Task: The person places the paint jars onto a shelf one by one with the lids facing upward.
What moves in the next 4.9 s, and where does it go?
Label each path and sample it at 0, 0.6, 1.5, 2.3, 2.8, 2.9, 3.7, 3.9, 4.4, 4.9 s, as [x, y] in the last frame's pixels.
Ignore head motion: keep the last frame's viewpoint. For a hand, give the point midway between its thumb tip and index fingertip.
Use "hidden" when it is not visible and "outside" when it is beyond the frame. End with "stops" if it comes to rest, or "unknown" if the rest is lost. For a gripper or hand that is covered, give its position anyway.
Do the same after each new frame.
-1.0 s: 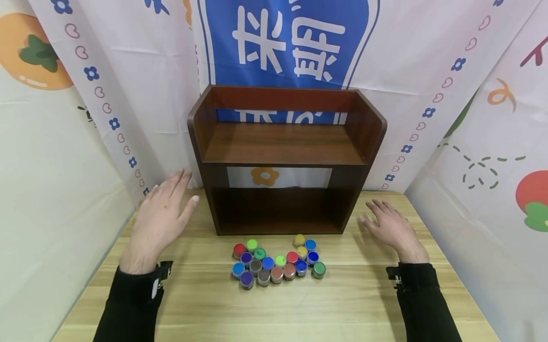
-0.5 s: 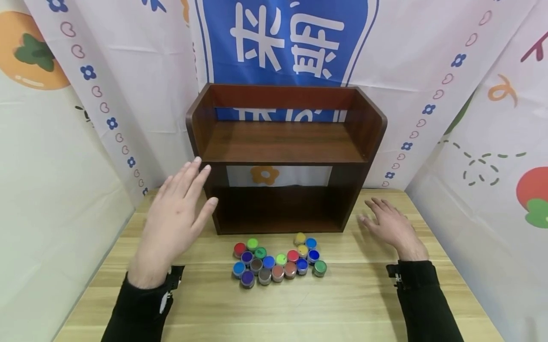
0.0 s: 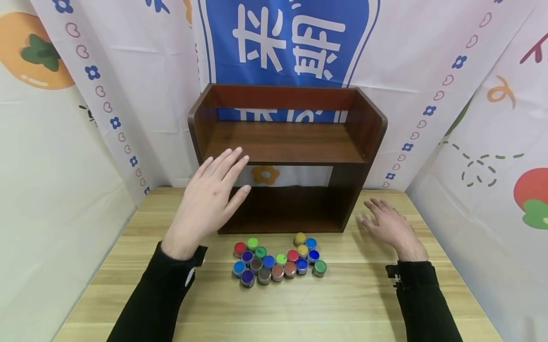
light blue paint jar: [311, 243] [311, 243] [311, 243] [310, 242] [316, 240] [318, 240] [321, 239] stops
left hand: [240, 172] [248, 154] [248, 155] unknown
right hand: [353, 209] [351, 212] [327, 231] [300, 242] [306, 241] [308, 241] stops

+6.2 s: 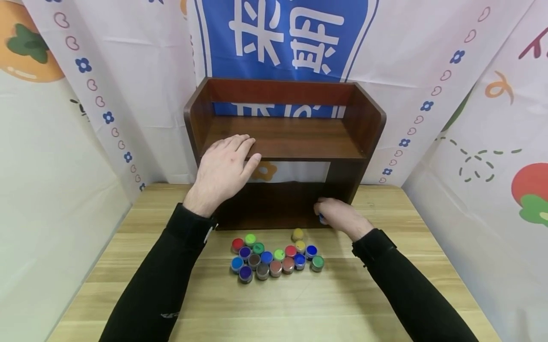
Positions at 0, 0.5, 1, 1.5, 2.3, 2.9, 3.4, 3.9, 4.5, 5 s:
yellow paint jar: [297, 235] [297, 235] [297, 235] [297, 235] [297, 235] [301, 231] [311, 229] [314, 234] stops
right hand: [315, 218] [315, 216] [319, 212] [301, 213] [286, 233] [290, 229] [299, 229] [302, 236] [303, 236] [304, 227]

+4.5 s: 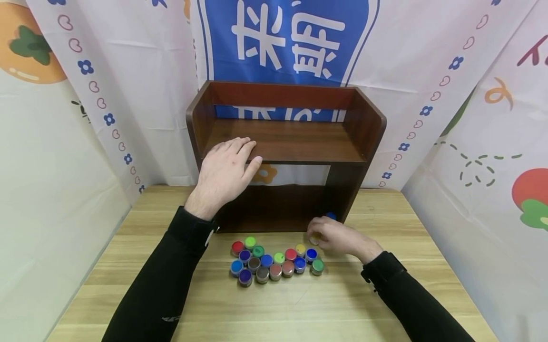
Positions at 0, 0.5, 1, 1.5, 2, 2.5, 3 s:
yellow paint jar: [315, 237] [314, 237] [314, 237] [314, 237] [315, 234] [315, 221] [318, 217]
right hand: [303, 239] [304, 231] [303, 236] [304, 238] [304, 233] [305, 217] [308, 213]

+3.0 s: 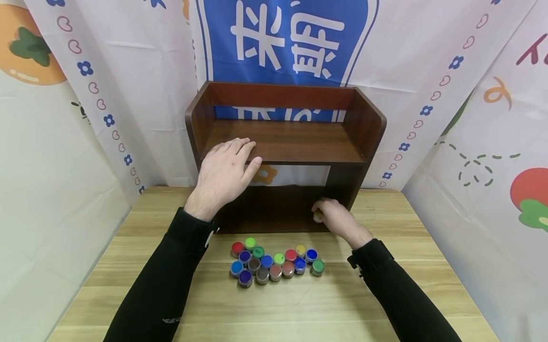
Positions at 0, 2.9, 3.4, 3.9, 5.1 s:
yellow paint jar: [301, 251] [300, 249] [300, 245] [303, 237] [303, 240]
right hand: [308, 213] [286, 253] [288, 248] [291, 239] [293, 243]

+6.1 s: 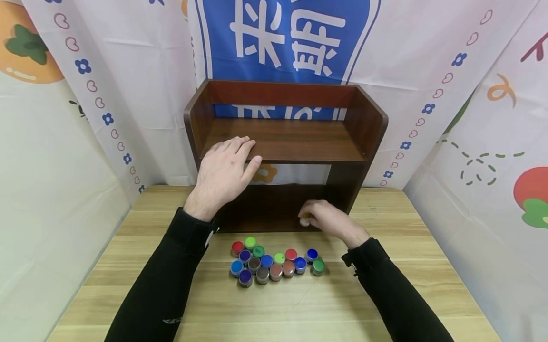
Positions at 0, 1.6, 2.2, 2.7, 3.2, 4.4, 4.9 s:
dark blue paint jar: [312, 256] [312, 256] [312, 256] [312, 256] [312, 256] [310, 244] [310, 241]
right hand: [295, 219] [299, 216] [299, 218] [302, 228] [302, 243] stops

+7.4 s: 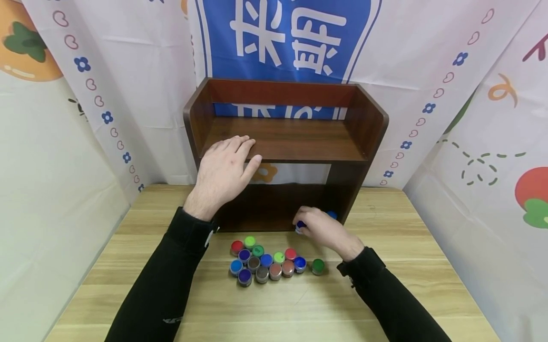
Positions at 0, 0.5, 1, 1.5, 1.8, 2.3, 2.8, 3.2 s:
dark blue paint jar: [301, 226] [300, 213] stops
right hand: [289, 229] [289, 214] [288, 212] [287, 215] [288, 217] [291, 217] [294, 229] [300, 242]

